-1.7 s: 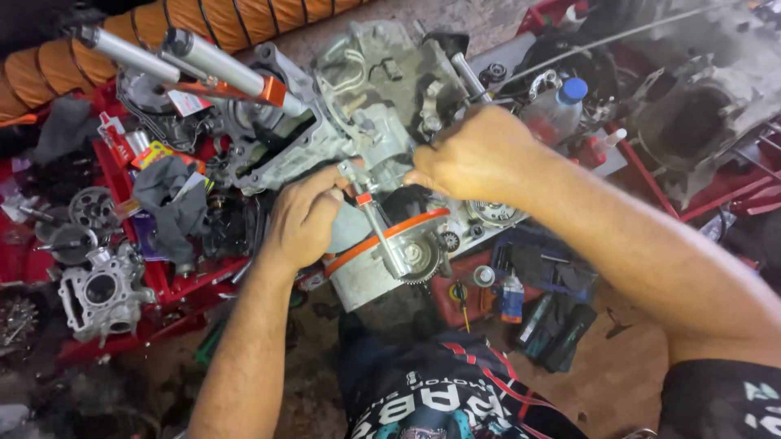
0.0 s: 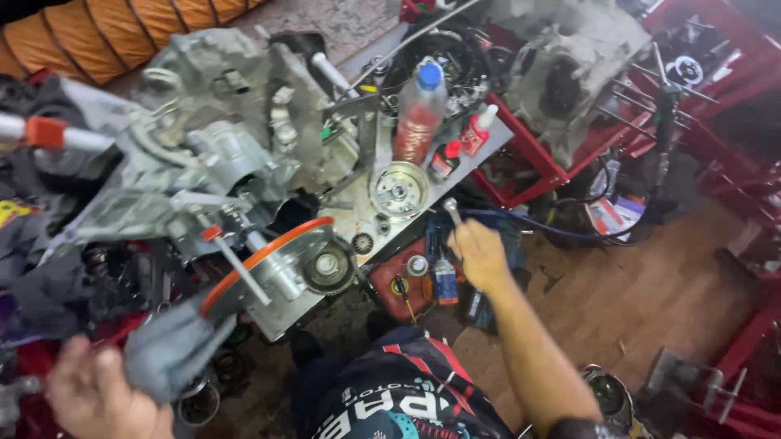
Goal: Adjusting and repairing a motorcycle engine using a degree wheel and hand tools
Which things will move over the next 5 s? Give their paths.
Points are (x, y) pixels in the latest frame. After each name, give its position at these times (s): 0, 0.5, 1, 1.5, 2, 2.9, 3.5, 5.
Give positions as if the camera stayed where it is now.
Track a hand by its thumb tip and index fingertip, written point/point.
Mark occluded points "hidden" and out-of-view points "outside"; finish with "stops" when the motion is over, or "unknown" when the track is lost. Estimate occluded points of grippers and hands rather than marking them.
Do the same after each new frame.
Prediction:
small silver wrench: (454, 216) (501, 142) (495, 150) (488, 159) (488, 159) (488, 159) (488, 159) hidden
grey cloth rag: (174, 348) (236, 407) outside (318, 363) (354, 400) (474, 382) (540, 400) (491, 437)
right hand: (456, 225)/(456, 248) (499, 157)/(504, 151) (496, 149)/(494, 138) (400, 310)/(391, 298) outside/(343, 431) (494, 388)/(487, 370) (548, 392)/(543, 386) outside

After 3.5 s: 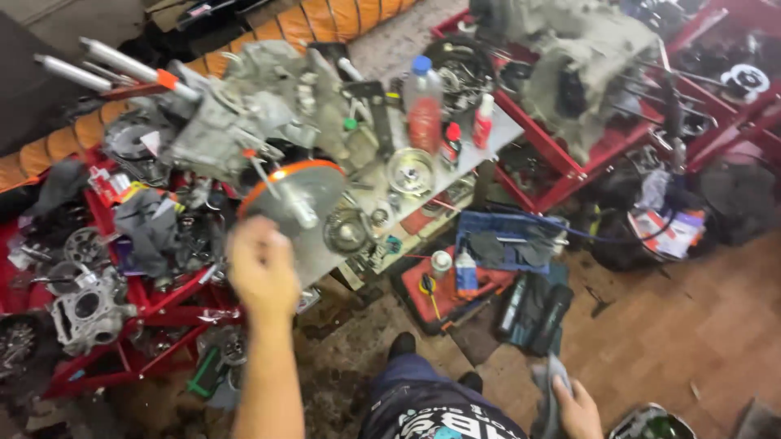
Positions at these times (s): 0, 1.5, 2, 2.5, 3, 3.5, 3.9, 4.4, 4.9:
grey cloth rag: (549, 390) (499, 430) outside outside outside outside outside stops
right hand: (555, 378)/(554, 377) (497, 432)/(505, 437) outside outside outside outside outside outside outside

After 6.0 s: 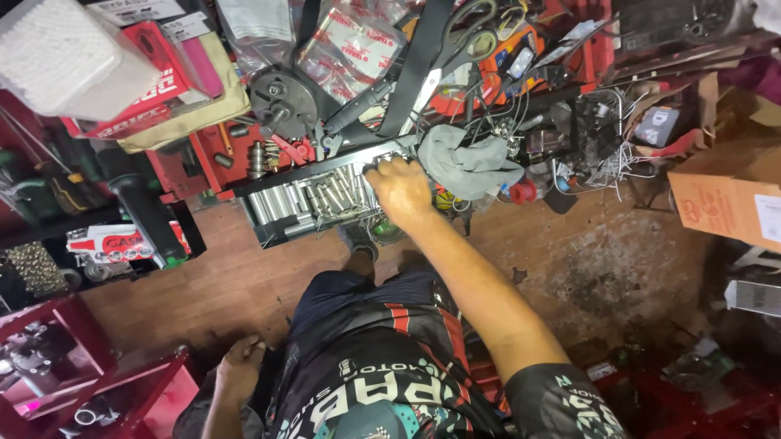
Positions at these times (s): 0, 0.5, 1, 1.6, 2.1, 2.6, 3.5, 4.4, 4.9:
left hand: (262, 347)/(258, 338) (255, 351)/(252, 343) (261, 351)/(258, 343) (267, 336)/(266, 329) (263, 333)/(263, 324) (273, 333)/(274, 327) (276, 337)/(279, 331) (281, 338)/(283, 331) (282, 330)/(284, 323)
right hand: (390, 190)/(377, 183) (375, 191)/(373, 192) (392, 182)/(376, 170) (403, 220)/(406, 191) (407, 200)/(405, 190) (401, 197)/(410, 205) (427, 219)/(393, 198) (426, 211)/(397, 189) (427, 207)/(400, 195)

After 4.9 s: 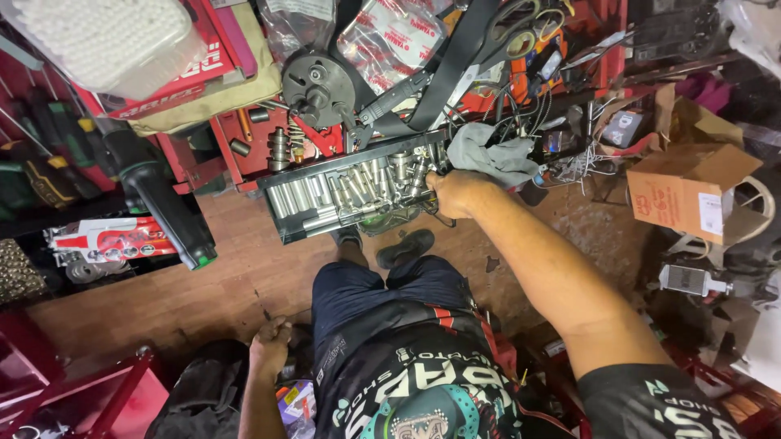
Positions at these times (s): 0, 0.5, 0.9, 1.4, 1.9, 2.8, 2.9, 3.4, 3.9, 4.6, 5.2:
grey cloth rag: (492, 154) (492, 154) (492, 154) (498, 158) (558, 246) (514, 262) (500, 248) (420, 267) (379, 310) (405, 356) (452, 369)
thin metal pin: hidden hidden (432, 199) (523, 223) hidden hidden hidden hidden hidden hidden hidden
left hand: (288, 323)/(288, 315) (294, 326)/(297, 321) (302, 320)/(304, 313) (475, 158)/(466, 141) (564, 277)/(565, 263) (509, 293)/(511, 290) (462, 272)/(473, 276) (407, 287)/(408, 291) (372, 314)/(379, 310) (408, 360)/(408, 347) (415, 386)/(420, 367)
right hand: (463, 200)/(428, 186) (462, 194)/(424, 177) (450, 200)/(448, 201) (521, 235)/(512, 232) (571, 272)/(564, 272) (505, 302)/(506, 294) (475, 306)/(475, 293) (417, 312)/(435, 289) (399, 334)/(400, 323) (441, 375)/(441, 361) (440, 396)/(439, 391)

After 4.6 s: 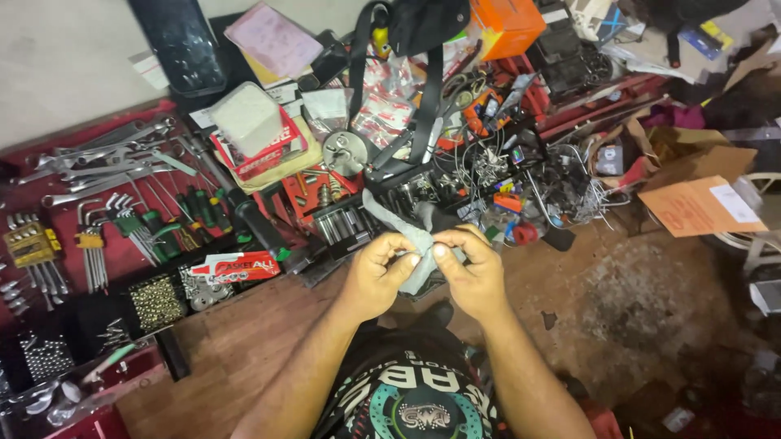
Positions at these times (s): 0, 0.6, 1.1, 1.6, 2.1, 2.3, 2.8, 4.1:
grey cloth rag: (412, 244) (435, 225) (420, 245) (414, 215) (413, 249) (420, 255) (430, 262) (388, 193)
left hand: (419, 256)/(416, 245) (417, 246)/(421, 240) (408, 235)/(414, 230) (410, 233)/(414, 235) (419, 261)/(418, 257) (426, 259)/(425, 254) (431, 256)/(429, 257) (435, 326)/(441, 308)
right hand: (437, 243)/(435, 235) (440, 259)/(439, 258) (440, 258)/(440, 261) (436, 251)/(436, 247) (439, 257)/(442, 257) (442, 260)/(444, 261) (451, 258)/(450, 254) (510, 291)/(516, 289)

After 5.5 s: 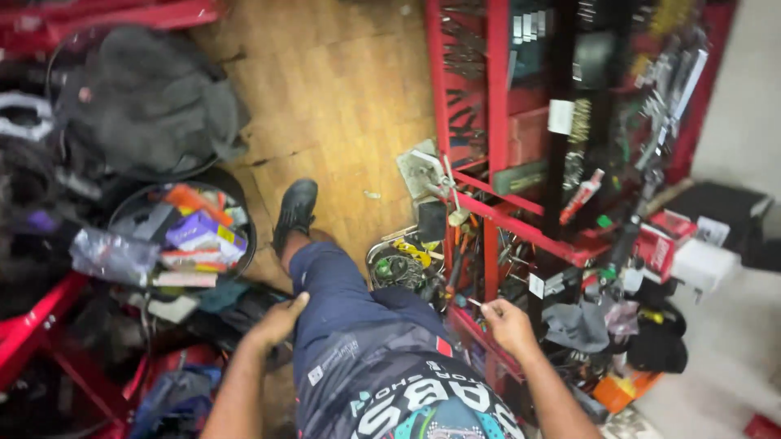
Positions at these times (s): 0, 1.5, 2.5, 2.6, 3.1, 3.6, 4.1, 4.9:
thin metal pin: (476, 304) (364, 331) (319, 408) (323, 412) (342, 436) outside outside outside
left hand: (308, 294)/(309, 300) (359, 407)/(347, 399) outside outside outside outside outside outside
right hand: (483, 307)/(484, 313) (368, 332)/(376, 321) (321, 406)/(325, 402) unknown

